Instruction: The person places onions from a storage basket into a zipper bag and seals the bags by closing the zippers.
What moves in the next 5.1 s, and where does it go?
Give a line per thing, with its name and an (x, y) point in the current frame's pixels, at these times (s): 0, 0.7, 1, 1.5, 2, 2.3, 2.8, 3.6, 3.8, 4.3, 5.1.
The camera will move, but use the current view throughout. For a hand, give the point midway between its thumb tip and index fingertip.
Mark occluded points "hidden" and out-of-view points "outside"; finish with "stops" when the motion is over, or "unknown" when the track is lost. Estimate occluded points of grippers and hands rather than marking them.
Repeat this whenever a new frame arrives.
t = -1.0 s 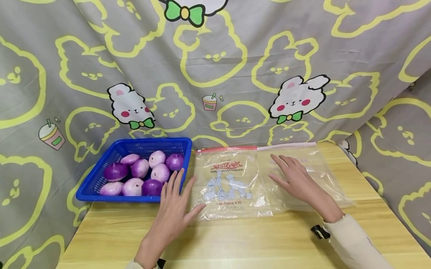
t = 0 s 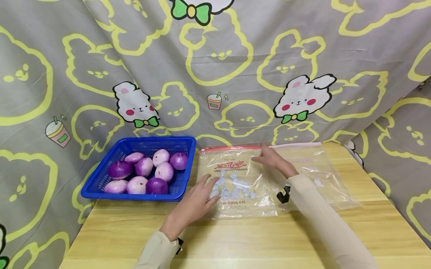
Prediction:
clear zipper bag with red zipper: (234, 181) (238, 178) (242, 174) (248, 166) (230, 155) (228, 166) (221, 179) (216, 189) (218, 190) (218, 183) (227, 180)
left hand: (219, 188) (224, 188) (228, 177) (230, 162) (220, 148) (213, 156) (217, 187) (213, 197) (209, 200) (203, 200) (208, 182)
right hand: (258, 150) (258, 150) (255, 146) (258, 143) (249, 163) (239, 188) (222, 192) (210, 190) (214, 192) (237, 187) (246, 168)

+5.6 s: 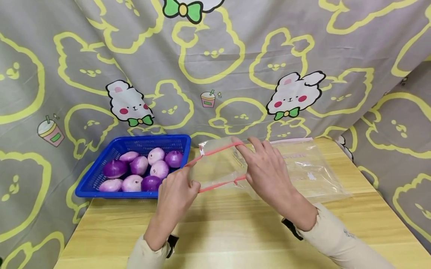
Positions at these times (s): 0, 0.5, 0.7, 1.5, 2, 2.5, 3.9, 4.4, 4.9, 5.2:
dark purple onion: (151, 184) (151, 184) (151, 184) (151, 184) (151, 184) (153, 182) (162, 173) (170, 168) (185, 176) (197, 179)
left hand: (194, 176) (193, 176) (194, 175) (180, 176) (164, 175) (157, 180) (161, 171) (168, 169) (184, 176) (197, 179)
right hand: (246, 150) (227, 169) (224, 176) (229, 171) (227, 165) (227, 162) (225, 163) (225, 162) (223, 163) (222, 164)

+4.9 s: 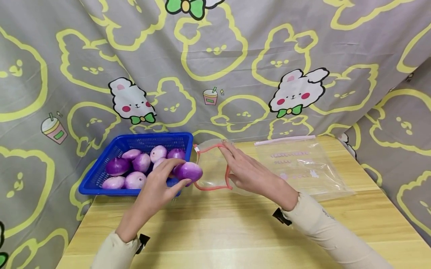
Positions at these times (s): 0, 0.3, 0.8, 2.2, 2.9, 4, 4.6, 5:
clear zipper bag with red zipper: (221, 167) (221, 168) (223, 167) (232, 164) (228, 166) stops
dark purple onion: (189, 173) (201, 175) (212, 180) (239, 179) stops
left hand: (186, 173) (200, 176) (207, 175) (202, 184) (182, 172) (151, 171) (141, 178) (143, 181)
right hand: (225, 161) (225, 162) (227, 160) (241, 143) (235, 150) (232, 152) (230, 154) (230, 155)

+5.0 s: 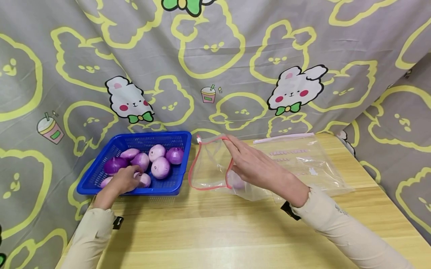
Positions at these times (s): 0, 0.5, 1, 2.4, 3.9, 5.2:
pale onion with purple underside: (141, 180) (141, 178) (143, 172) (168, 157) (200, 175) (217, 175)
left hand: (142, 180) (141, 178) (144, 171) (167, 160) (201, 181) (187, 177)

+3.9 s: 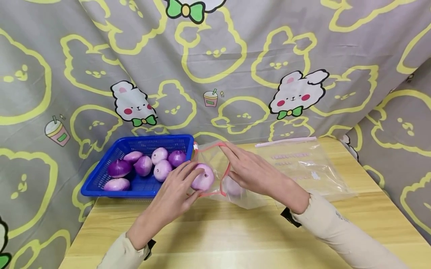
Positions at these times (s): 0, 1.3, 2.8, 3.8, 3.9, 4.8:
pale onion with purple underside: (201, 177) (219, 177) stops
left hand: (202, 183) (188, 179) (165, 170) (164, 170) (164, 169) (166, 161)

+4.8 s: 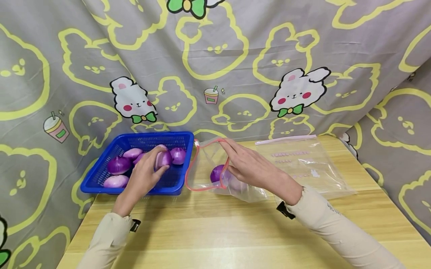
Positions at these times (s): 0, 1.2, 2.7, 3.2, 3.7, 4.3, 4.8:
round pale purple onion: (162, 161) (180, 162) (208, 175) stops
left hand: (166, 159) (181, 165) (198, 178) (185, 177) (171, 171) (153, 173) (137, 175)

